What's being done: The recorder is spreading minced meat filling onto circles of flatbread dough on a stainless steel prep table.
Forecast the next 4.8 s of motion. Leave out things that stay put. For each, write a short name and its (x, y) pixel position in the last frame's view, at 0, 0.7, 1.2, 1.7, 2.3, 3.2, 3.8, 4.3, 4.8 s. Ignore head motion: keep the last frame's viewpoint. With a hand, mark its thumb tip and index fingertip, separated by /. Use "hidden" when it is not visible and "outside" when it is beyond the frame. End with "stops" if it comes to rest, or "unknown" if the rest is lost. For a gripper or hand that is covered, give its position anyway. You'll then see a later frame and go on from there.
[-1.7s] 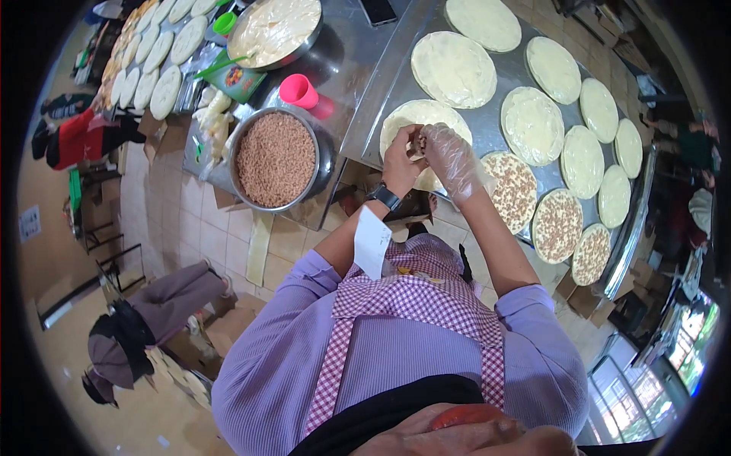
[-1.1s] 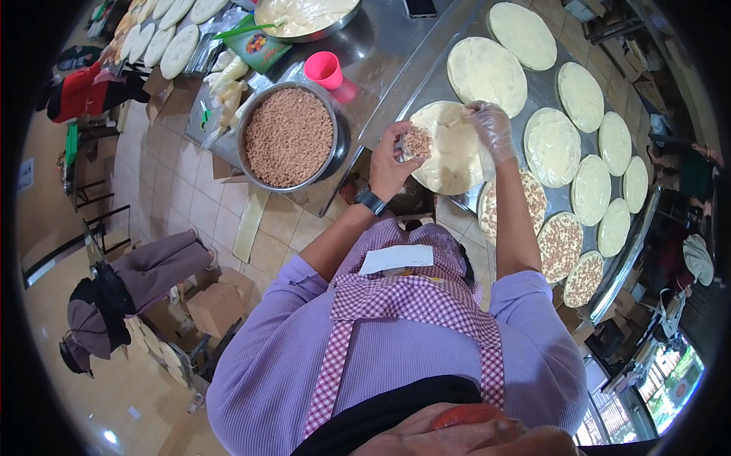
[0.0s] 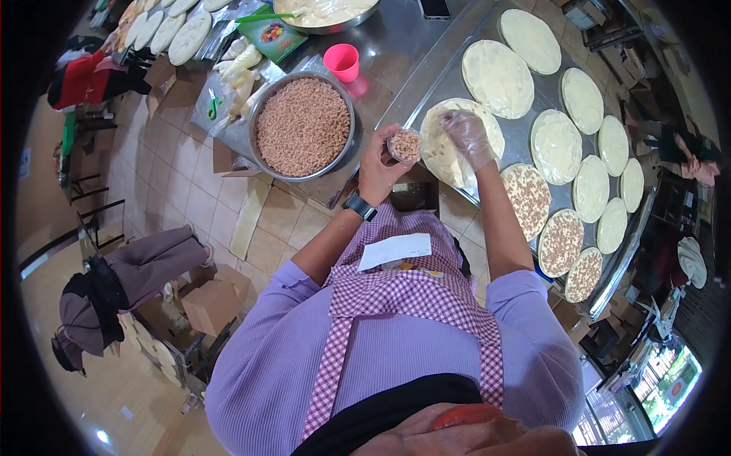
small clear cup of minced meat: (403, 145) (400, 142) (408, 141) (449, 143) (447, 151) (433, 152) (437, 150) (449, 159) (459, 156)
left hand: (414, 163)/(396, 127) (411, 159)/(391, 124) (417, 158)/(403, 123) (450, 157)/(456, 126) (447, 165)/(446, 136) (436, 169)/(430, 137) (440, 168)/(437, 137) (450, 178)/(453, 144) (463, 174)/(463, 141)
right hand: (442, 119)/(447, 121) (438, 118)/(441, 118) (462, 137)/(463, 133) (459, 149)/(464, 138) (466, 144)/(466, 145) (493, 130)/(496, 132) (496, 144)/(497, 142) (463, 166)/(461, 157) (474, 154)/(473, 151)

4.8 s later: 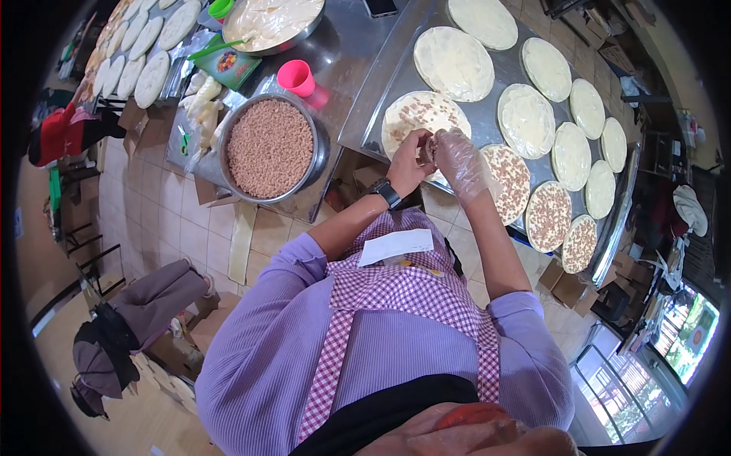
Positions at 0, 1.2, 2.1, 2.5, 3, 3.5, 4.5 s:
small clear cup of minced meat: (427, 149) (403, 153) (414, 156) (419, 159) (424, 152) (408, 160) (385, 165)
left hand: (435, 166)/(428, 133) (410, 170)/(399, 135) (421, 172)/(421, 138) (426, 174)/(425, 142) (427, 169)/(422, 140) (417, 176)/(405, 145) (393, 180)/(382, 148)
right hand: (442, 144)/(440, 142) (445, 129)/(444, 127) (430, 164)/(424, 153) (427, 159)/(427, 156) (452, 133)/(450, 134) (466, 147)/(467, 140) (433, 154)/(433, 146)

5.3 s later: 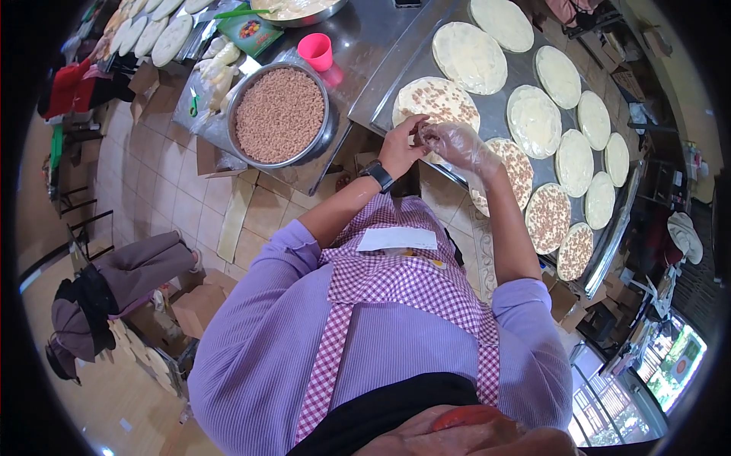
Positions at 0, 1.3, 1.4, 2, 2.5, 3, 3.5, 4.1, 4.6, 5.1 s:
small clear cup of minced meat: (421, 135) (395, 127) (387, 131) (370, 139) (363, 141) (362, 143) (363, 141) (368, 139) (373, 140) (407, 145)
left hand: (425, 150)/(426, 117) (403, 143)/(391, 110) (396, 146)/(382, 114) (378, 152)/(360, 123) (373, 154)/(353, 125) (370, 156)/(351, 127) (373, 155)/(353, 126) (377, 153)/(358, 125) (380, 154)/(363, 123) (418, 161)/(414, 128)
right hand: (432, 141)/(428, 137) (435, 134)/(430, 130) (424, 140)/(422, 136) (410, 125)/(408, 122) (411, 107)/(406, 103) (422, 86)/(416, 85) (447, 82)/(443, 80) (437, 108)/(434, 108) (441, 134)/(433, 125) (428, 155)/(419, 148)

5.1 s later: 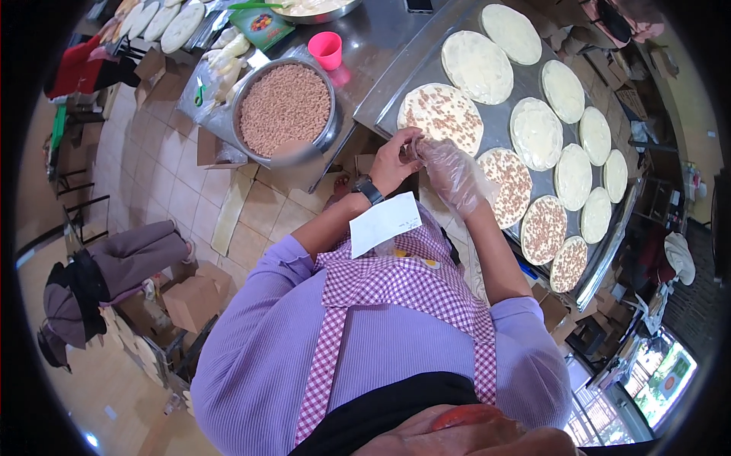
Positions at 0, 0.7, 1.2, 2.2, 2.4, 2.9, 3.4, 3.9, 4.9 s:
small clear cup of minced meat: (411, 149) (414, 134) (400, 139) (394, 138) (405, 139) (425, 147) (430, 136) (409, 137) (408, 136)
left hand: (421, 166)/(419, 132) (422, 147)/(416, 117) (407, 151)/(398, 121) (400, 151)/(389, 121) (408, 155)/(401, 122) (429, 163)/(435, 131) (436, 151)/(435, 119) (419, 152)/(412, 119) (417, 151)/(409, 117)
right hand: (431, 160)/(423, 153) (444, 140)/(441, 135) (456, 151)/(455, 150) (429, 154)/(432, 153) (435, 147)/(436, 141) (442, 161)/(434, 149) (450, 132)/(447, 130) (475, 119)/(475, 119) (472, 153)/(471, 151)

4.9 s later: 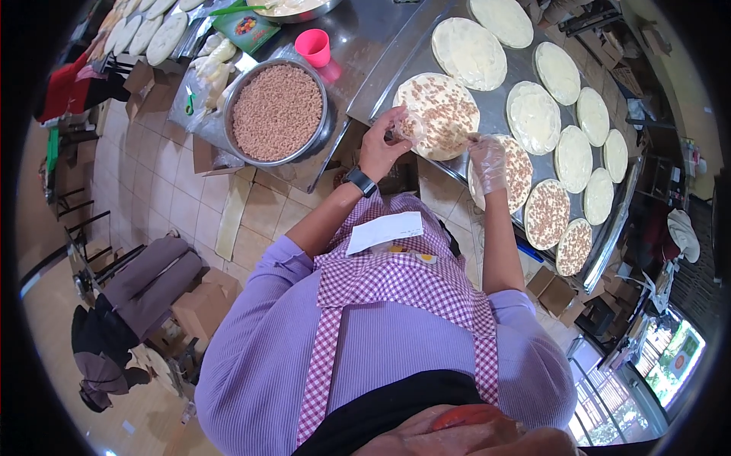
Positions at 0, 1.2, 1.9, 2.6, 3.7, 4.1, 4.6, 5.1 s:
small clear cup of minced meat: (403, 129) (423, 137) (435, 124) (394, 130) (381, 139) (379, 140) (366, 143) (368, 137)
left hand: (413, 144)/(402, 109) (430, 151)/(429, 120) (439, 139)/(436, 110) (405, 142)/(388, 115) (388, 152)/(372, 121) (385, 154)/(370, 124) (373, 156)/(355, 127) (377, 148)/(357, 121)
right hand: (469, 141)/(468, 139) (432, 145)/(430, 140) (454, 119)/(449, 116) (448, 78)/(444, 78) (438, 99)/(441, 102) (418, 85)/(414, 87) (388, 92)/(387, 93) (436, 92)/(439, 97)

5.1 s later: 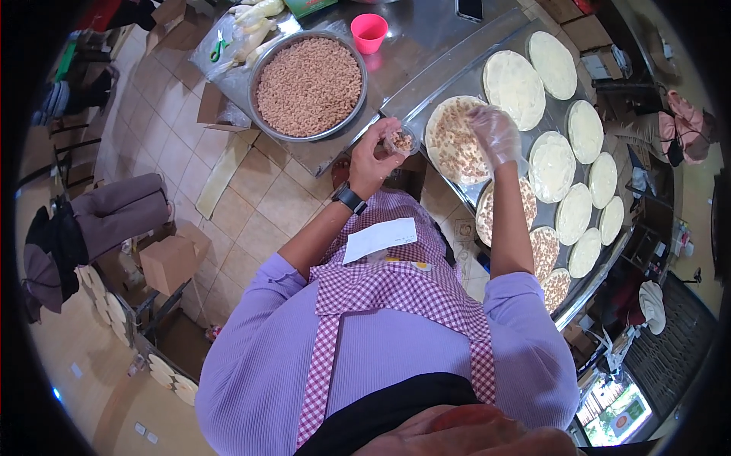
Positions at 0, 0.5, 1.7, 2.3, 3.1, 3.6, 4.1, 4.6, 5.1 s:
small clear cup of minced meat: (400, 141) (404, 142) (450, 162) (438, 153) (415, 148) (414, 147) (431, 157) (449, 167) (450, 168)
left hand: (405, 155)/(393, 122) (407, 157)/(395, 123) (452, 179)/(460, 150) (441, 168)/(442, 137) (418, 163)/(416, 130) (418, 162)/(414, 129) (435, 175)/(440, 142) (438, 168)/(445, 149) (448, 161)/(454, 154)
right hand: (473, 116)/(474, 121) (478, 85)/(481, 89) (454, 175)/(455, 170) (481, 120)/(480, 114) (457, 125)/(454, 124) (439, 138)/(438, 137) (451, 172)/(442, 157) (454, 173)/(454, 170) (455, 170)/(454, 174)

